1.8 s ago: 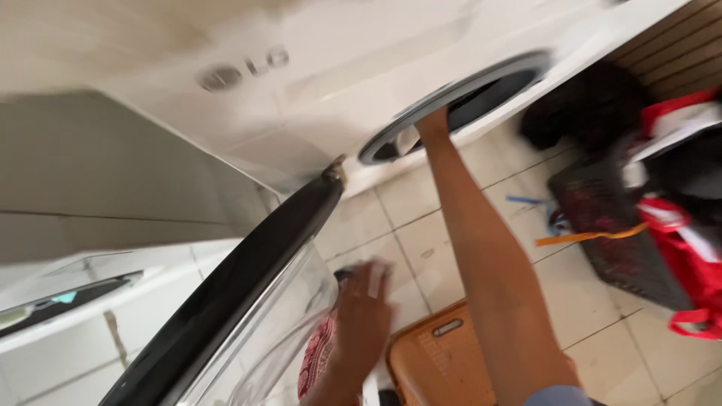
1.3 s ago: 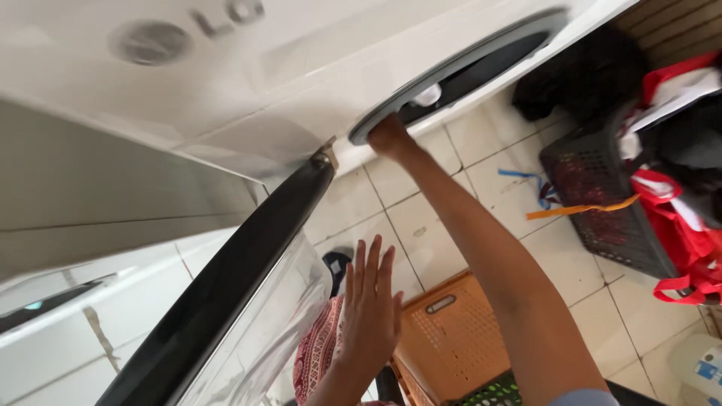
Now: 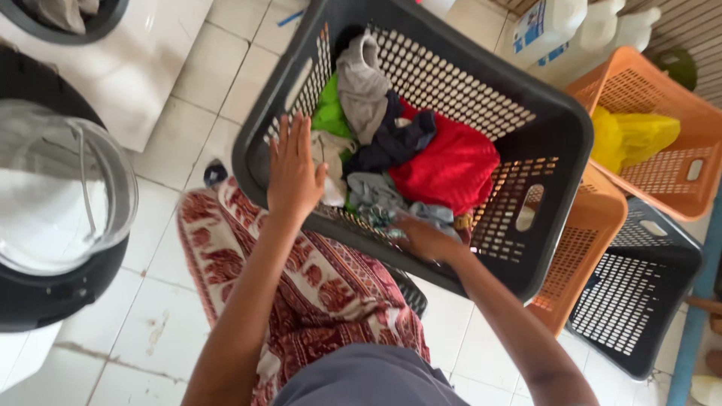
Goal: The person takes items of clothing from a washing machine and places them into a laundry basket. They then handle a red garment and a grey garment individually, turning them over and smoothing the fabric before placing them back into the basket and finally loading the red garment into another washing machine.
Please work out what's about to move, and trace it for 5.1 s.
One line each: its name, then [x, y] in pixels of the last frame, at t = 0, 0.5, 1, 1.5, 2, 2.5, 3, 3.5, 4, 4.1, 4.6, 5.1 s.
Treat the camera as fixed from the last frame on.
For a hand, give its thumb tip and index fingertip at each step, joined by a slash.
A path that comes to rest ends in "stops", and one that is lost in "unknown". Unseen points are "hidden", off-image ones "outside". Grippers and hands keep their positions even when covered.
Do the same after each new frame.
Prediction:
red garment with tan patches: [448, 164] [474, 178] [464, 160] [333, 169] [317, 126] [402, 172] [403, 173] [389, 185] [378, 174] [373, 170] [427, 178] [360, 171]
left hand: [324, 161]/[306, 118] [344, 168]/[333, 128] [404, 177]/[390, 123] [339, 143]/[321, 112] [275, 80]/[271, 39] [390, 141]/[394, 105] [359, 155]/[376, 139] [375, 156]/[332, 106] [348, 123]/[364, 104] [354, 118]/[364, 98] [382, 170]/[390, 120] [333, 140]/[354, 115]
right hand: [397, 244]/[390, 228] [431, 184]/[420, 150] [511, 114]/[534, 79] [377, 131]/[369, 109] [395, 150]/[379, 124] [416, 130]/[447, 142] [458, 125]/[526, 69] [455, 139]/[443, 113] [419, 150]/[423, 107] [442, 135]/[431, 107] [502, 121]/[514, 90] [390, 189]/[422, 157]

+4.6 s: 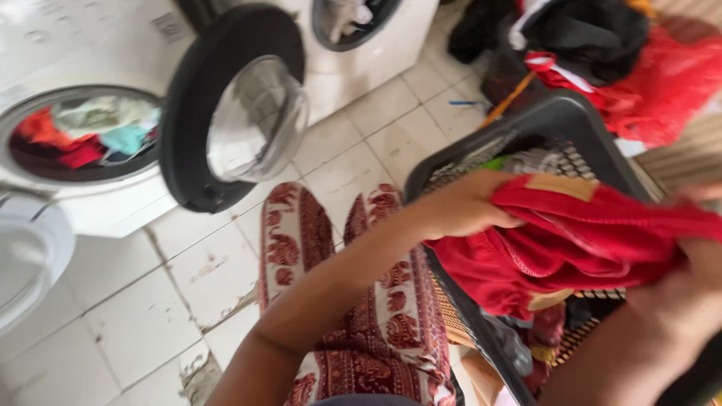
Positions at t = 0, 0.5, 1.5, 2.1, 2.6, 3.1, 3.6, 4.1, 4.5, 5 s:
red garment with tan patches: [564, 242] [512, 208] [571, 257] [525, 232] [511, 231] [531, 242] [500, 230] [519, 237] [512, 238] [522, 231]
left hand: [520, 222]/[542, 189] [504, 178]/[520, 171] [559, 258]/[561, 219] [521, 193]/[528, 192] [525, 189]/[527, 201] [525, 217]/[514, 176] [486, 179]/[497, 187] [528, 243]/[532, 212] [526, 217]/[510, 211] [531, 193]/[530, 185]
right hand: [657, 222]/[681, 200] [543, 229]/[590, 213] [626, 266]/[624, 272] [610, 246]/[632, 255] [552, 226]/[550, 232] [608, 241]/[589, 248] [533, 216]/[539, 202] [547, 221]/[535, 228] [540, 226]/[534, 227] [586, 234]/[610, 225]

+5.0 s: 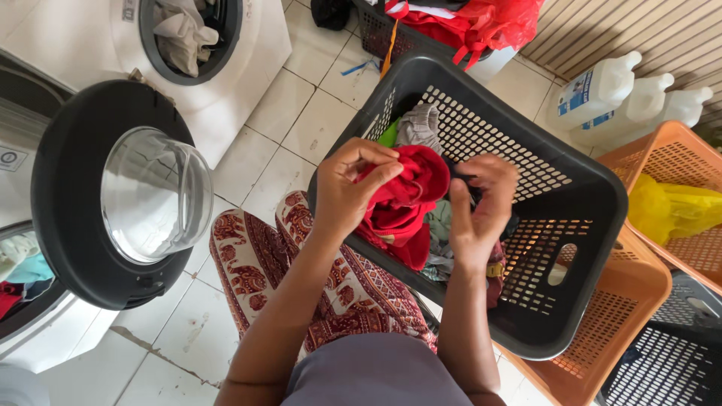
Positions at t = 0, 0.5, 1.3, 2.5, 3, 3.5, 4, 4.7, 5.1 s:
left hand: [396, 167]/[392, 162] [398, 173]/[393, 171] [393, 177]/[389, 172] [399, 182]/[390, 185] [394, 171]/[383, 174] [400, 179]/[392, 181] [400, 181]/[391, 168] [366, 160]/[376, 165] [398, 174]/[386, 161]
right hand: [454, 181]/[465, 167] [423, 185]/[424, 179] [445, 180]/[445, 179] [445, 172]/[445, 173] [417, 181]/[426, 174] [419, 184]/[433, 178] [427, 191]/[436, 191] [456, 186]/[454, 173] [431, 188]/[435, 181]

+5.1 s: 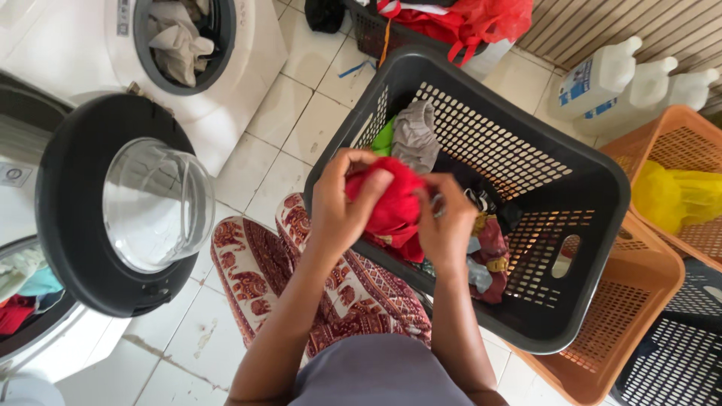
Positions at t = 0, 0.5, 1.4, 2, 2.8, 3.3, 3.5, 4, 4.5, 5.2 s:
red garment with tan patches: [394, 205] [408, 205] [390, 210] [396, 209] [370, 181] [357, 169] [411, 171] [443, 190] [396, 210] [437, 179]
left hand: [384, 174]/[372, 163] [398, 193]/[380, 185] [363, 188]/[385, 170] [388, 197]/[380, 171] [245, 144]/[244, 142] [282, 134]/[285, 120] [383, 189]/[338, 139] [381, 208]/[387, 194] [383, 173]/[390, 167] [379, 205]/[372, 186]
right hand: [420, 187]/[423, 179] [457, 185]/[447, 184] [415, 184]/[418, 165] [431, 183]/[426, 173] [433, 177]/[438, 170] [402, 188]/[399, 179] [462, 164]/[447, 165] [494, 156]/[523, 169] [408, 191]/[421, 185] [514, 157]/[503, 179]

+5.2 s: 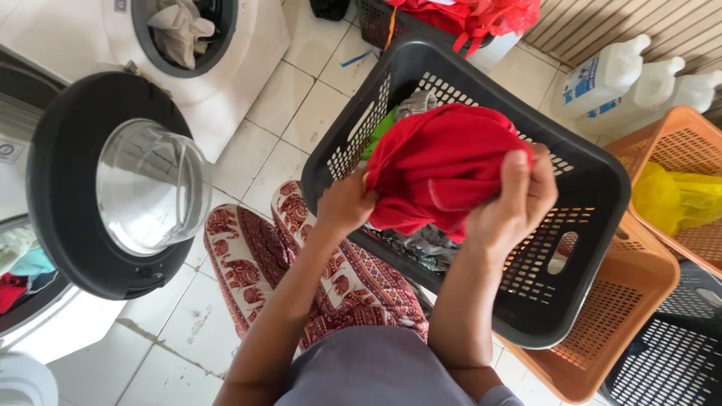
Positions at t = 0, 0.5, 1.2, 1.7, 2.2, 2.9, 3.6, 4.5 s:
red garment with tan patches: [440, 169] [413, 166] [408, 180] [390, 186] [425, 192] [419, 194] [406, 156] [419, 169]
left hand: [379, 193]/[372, 173] [359, 166]/[373, 147] [347, 156]/[374, 150] [354, 155]/[373, 157] [389, 178]/[366, 150] [362, 151]/[366, 162] [396, 184]/[355, 127] [363, 177]/[370, 126]
right hand: [523, 149]/[510, 171] [469, 160]/[502, 140] [466, 157]/[501, 144] [440, 164]/[443, 153] [493, 171]/[495, 172] [496, 154]/[502, 150] [409, 165]/[418, 163] [493, 165]/[521, 161]

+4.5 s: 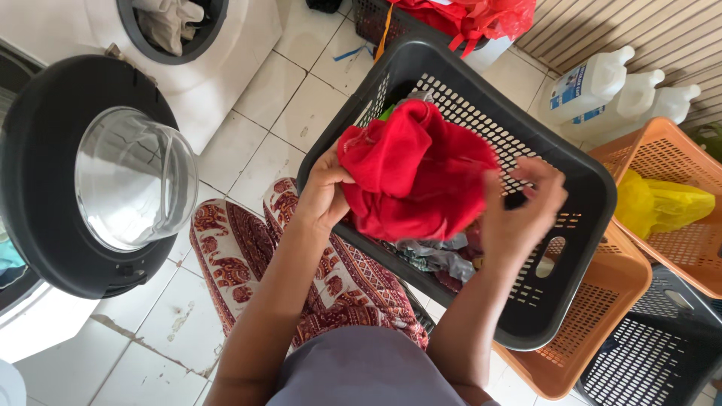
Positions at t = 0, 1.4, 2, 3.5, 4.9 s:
red garment with tan patches: [415, 173] [361, 192] [395, 190] [388, 186] [386, 186]
left hand: [359, 179]/[366, 128] [340, 164]/[349, 150] [371, 162]/[386, 148] [374, 163]/[367, 162] [355, 166]/[329, 131]
right hand: [489, 170]/[516, 167] [416, 165]/[413, 155] [440, 160]/[467, 146] [408, 188]/[412, 180] [436, 172]/[431, 177]

